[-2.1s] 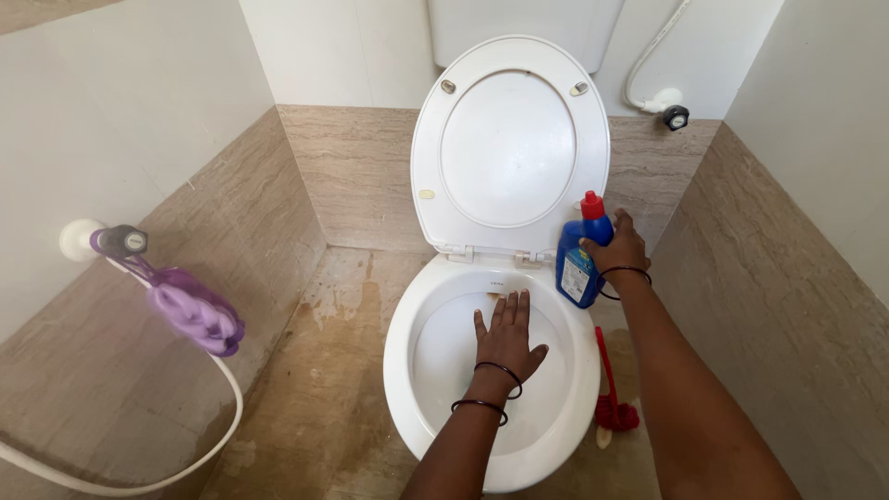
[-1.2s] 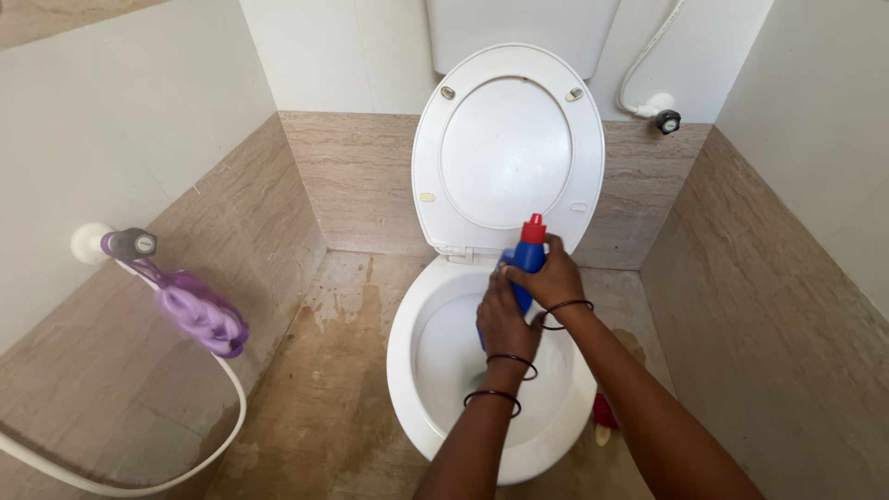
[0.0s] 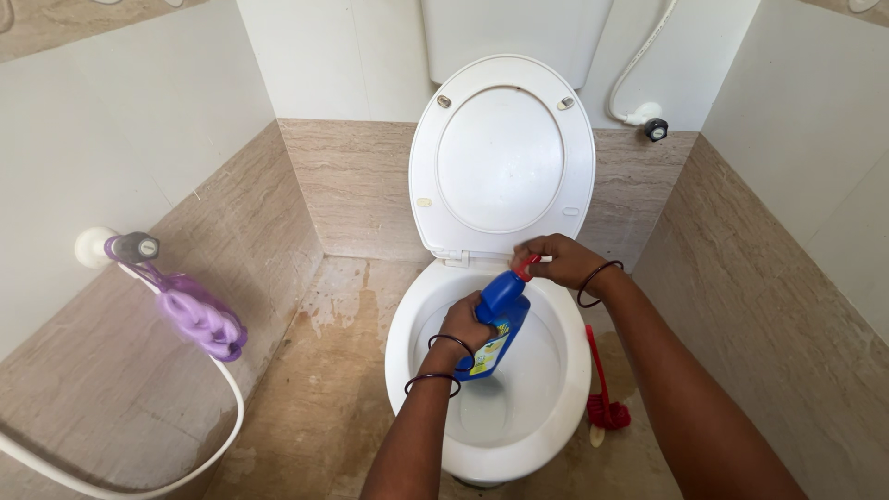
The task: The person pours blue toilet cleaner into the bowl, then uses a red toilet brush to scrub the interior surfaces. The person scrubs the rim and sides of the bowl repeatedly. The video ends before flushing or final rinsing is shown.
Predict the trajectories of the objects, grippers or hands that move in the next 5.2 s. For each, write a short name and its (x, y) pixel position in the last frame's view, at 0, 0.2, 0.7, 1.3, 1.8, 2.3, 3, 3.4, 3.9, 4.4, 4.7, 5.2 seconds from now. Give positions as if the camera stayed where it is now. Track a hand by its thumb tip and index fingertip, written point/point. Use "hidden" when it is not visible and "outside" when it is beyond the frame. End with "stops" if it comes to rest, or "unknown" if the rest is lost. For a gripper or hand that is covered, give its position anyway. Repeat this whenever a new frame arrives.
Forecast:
blue toilet cleaner bottle: (496, 325) (496, 323) (474, 329) (482, 311) (500, 314) (501, 326) (523, 336) (545, 331) (517, 323) (493, 347) (505, 337) (488, 308)
left hand: (498, 334)/(492, 303) (499, 333)/(493, 302) (482, 333)/(473, 306) (494, 296)/(468, 290) (497, 290)/(463, 270) (484, 294)/(465, 300) (451, 324)/(431, 324) (456, 324)/(435, 323) (431, 307)/(417, 308) (389, 302)/(389, 306) (395, 303)/(393, 307) (523, 354)/(463, 283)
right hand: (524, 272)/(513, 268) (513, 252)/(527, 257) (528, 259)/(533, 257) (505, 288)/(501, 293) (498, 302)/(497, 299) (492, 330)/(502, 307) (512, 339)/(521, 317) (536, 335)/(551, 311) (517, 340)/(524, 314) (503, 365)/(494, 339) (504, 343)/(510, 317) (483, 303)/(500, 304)

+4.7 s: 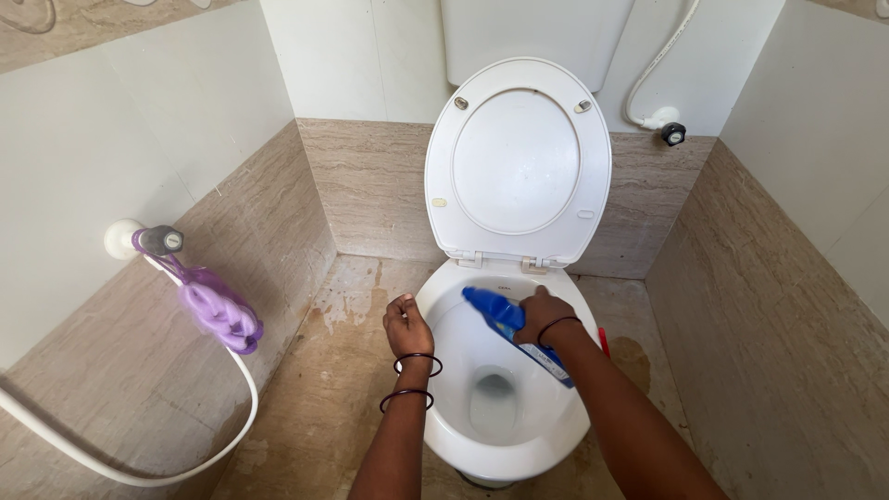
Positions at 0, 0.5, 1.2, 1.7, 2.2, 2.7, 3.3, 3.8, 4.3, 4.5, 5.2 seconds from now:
blue toilet cleaner bottle: (520, 335) (503, 305) (484, 309) (492, 362) (492, 347) (490, 356) (485, 355) (465, 330) (443, 306) (428, 294) (475, 349)
red bottle cap: hidden hidden hidden (573, 277) (577, 280) (577, 279) (578, 279) (577, 288) (572, 299) (559, 305) (539, 288)
left hand: (409, 298)/(408, 303) (538, 352)/(478, 280) (485, 332)/(476, 319) (483, 369)/(483, 358) (486, 357)/(483, 344) (487, 360)/(483, 350) (481, 353)/(482, 345) (462, 339)/(453, 330) (450, 309)/(431, 305) (437, 307)/(418, 300) (471, 364)/(471, 341)
right hand: (518, 341)/(525, 316) (498, 300)/(515, 302) (531, 283)/(519, 280) (577, 263)/(566, 260) (580, 266)/(571, 264) (578, 265)/(571, 263) (576, 270)/(570, 266) (572, 280)/(566, 274) (565, 295)/(559, 288) (557, 303)/(549, 292) (540, 300)/(527, 281)

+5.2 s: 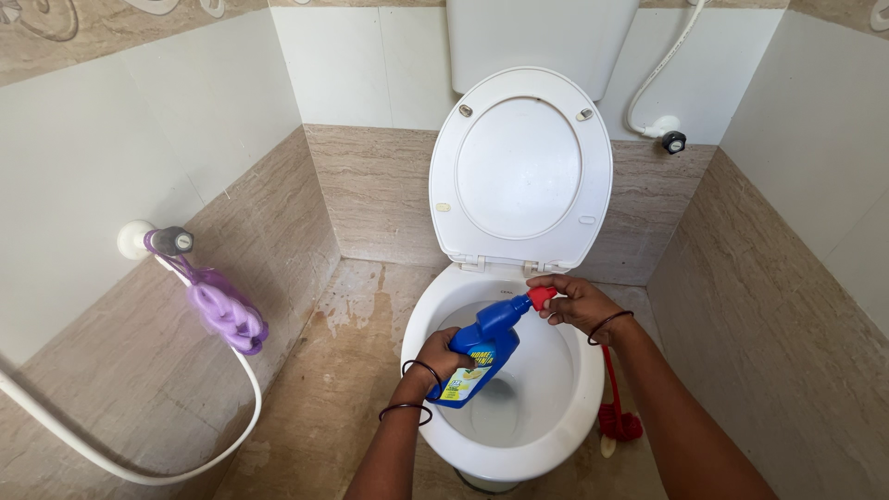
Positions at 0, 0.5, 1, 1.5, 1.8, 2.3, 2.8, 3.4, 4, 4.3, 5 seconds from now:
blue toilet cleaner bottle: (478, 354) (487, 347) (481, 349) (493, 354) (507, 336) (490, 288) (443, 264) (392, 305) (367, 367) (368, 380) (377, 386)
red bottle cap: (542, 294) (537, 295) (534, 298) (541, 289) (545, 279) (524, 257) (471, 233) (399, 285) (370, 351) (367, 369) (367, 383)
left hand: (474, 369)/(474, 347) (484, 360)/(484, 335) (482, 364)/(482, 339) (496, 359)/(489, 339) (506, 347)/(488, 324) (483, 305)/(472, 271) (452, 291)/(419, 249) (408, 314)/(387, 289) (378, 366)/(360, 344) (351, 364)/(361, 362) (362, 369)/(377, 375)
right hand: (543, 306)/(530, 287) (536, 276)/(546, 306) (534, 305)/(523, 292) (526, 292)/(530, 299) (528, 287)/(541, 281) (510, 262)/(518, 256) (458, 238)/(465, 236) (401, 293)/(401, 278) (373, 359)/(369, 343) (368, 353)/(371, 355) (373, 365)/(371, 380)

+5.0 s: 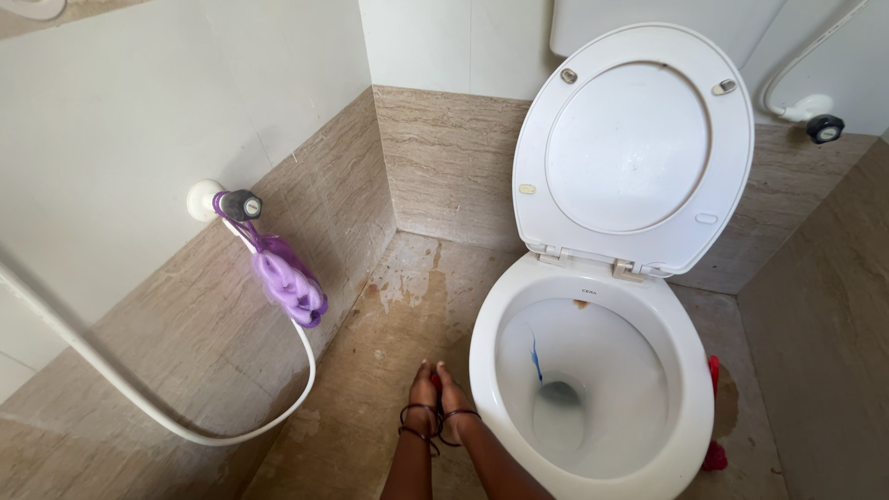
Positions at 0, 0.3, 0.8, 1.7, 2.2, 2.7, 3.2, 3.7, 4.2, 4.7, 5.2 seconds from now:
blue toilet cleaner bottle: (435, 374) (439, 377) (446, 405) (455, 443) stops
red bottle cap: (435, 378) (437, 372) (445, 383) hidden hidden hidden (458, 432) stops
red toilet brush: (715, 424) (715, 424) (715, 424) (715, 424) (715, 424) (715, 424) (715, 424) (715, 424) (734, 436) (793, 280) (745, 281)
left hand: (424, 358)/(437, 364) (427, 348)/(441, 369) (436, 356)/(445, 367) (448, 376)/(453, 383) (429, 341)/(445, 352) (506, 297)/(522, 300) (665, 325)/(669, 327) (717, 344)/(709, 352) (732, 360)/(712, 366) (690, 323)/(719, 336) (696, 348)/(706, 326)
right hand: (440, 357)/(434, 371) (452, 351)/(431, 365) (454, 356)/(447, 371) (445, 372)/(450, 398) (446, 332)/(442, 346) (552, 281)/(530, 292) (734, 352)/(742, 335) (722, 399)/(728, 358) (728, 398)/(732, 387) (717, 360)/(727, 339) (677, 406)/(687, 376)

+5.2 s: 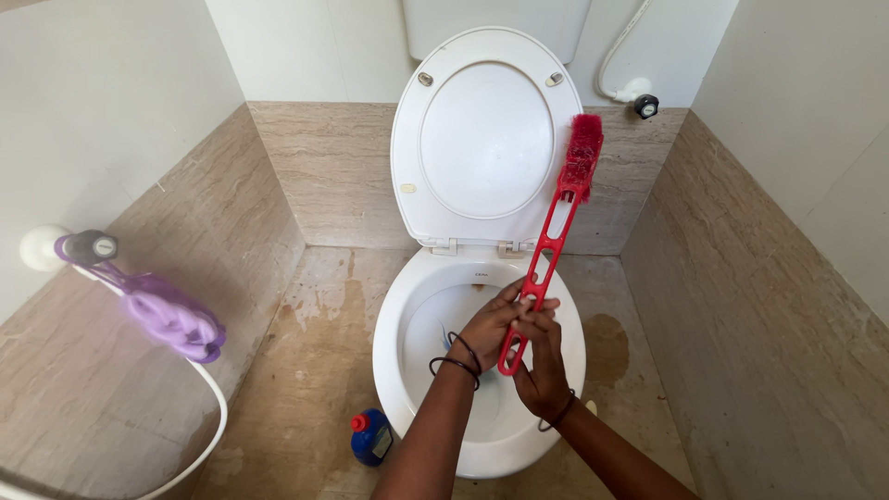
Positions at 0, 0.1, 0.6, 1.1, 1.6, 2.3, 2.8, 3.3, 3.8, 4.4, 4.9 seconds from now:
red toilet brush: (554, 236) (543, 238) (492, 262) (476, 274) (487, 229) (467, 324) (466, 365) (463, 350) (455, 348) (454, 370) (442, 334)
left hand: (525, 300)/(536, 280) (521, 296)/(531, 278) (485, 325)/(493, 307) (483, 331)/(494, 319) (473, 236)/(479, 237) (481, 273)/(479, 283) (489, 335)/(478, 317) (484, 304)/(481, 302) (490, 303)/(473, 305) (477, 293)/(453, 310) (472, 287)/(450, 294)
right hand: (514, 352)/(514, 324) (521, 338)/(526, 309) (489, 340)/(494, 306) (473, 360)/(473, 321) (472, 264)/(487, 236) (463, 315)/(468, 298) (456, 349)/(460, 330) (454, 324)/(462, 315) (454, 323)/(461, 316) (449, 326)/(457, 329) (439, 313)/(454, 305)

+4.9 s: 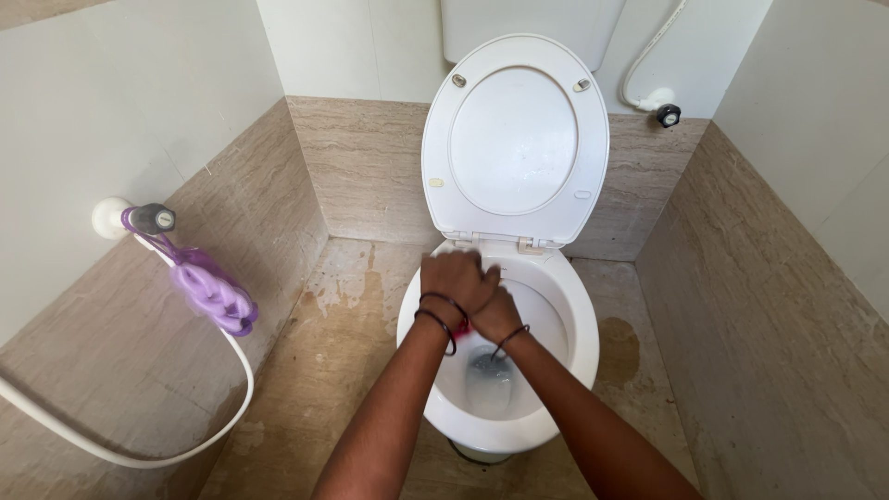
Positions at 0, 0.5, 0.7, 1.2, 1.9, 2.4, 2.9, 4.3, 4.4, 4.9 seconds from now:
red toilet brush: (465, 317) (461, 340) (469, 354) (466, 314) (483, 362) (484, 371) (522, 326) (508, 293) (514, 260) (506, 334)
left hand: (498, 272)/(475, 279) (488, 234)/(478, 254) (485, 260)/(479, 274) (513, 266)/(502, 266) (505, 292)/(489, 295) (524, 319)/(513, 306) (513, 265)/(510, 255) (531, 262)/(523, 247) (531, 241)/(521, 224) (533, 299)/(524, 291)
right hand: (462, 299)/(475, 292) (460, 293)/(472, 255) (462, 311)/(471, 281) (470, 301)/(475, 290) (473, 336)/(480, 305) (491, 346)/(488, 336) (504, 305)/(511, 297) (512, 278)/(515, 276) (514, 258)/(519, 256) (509, 308)/(511, 296)

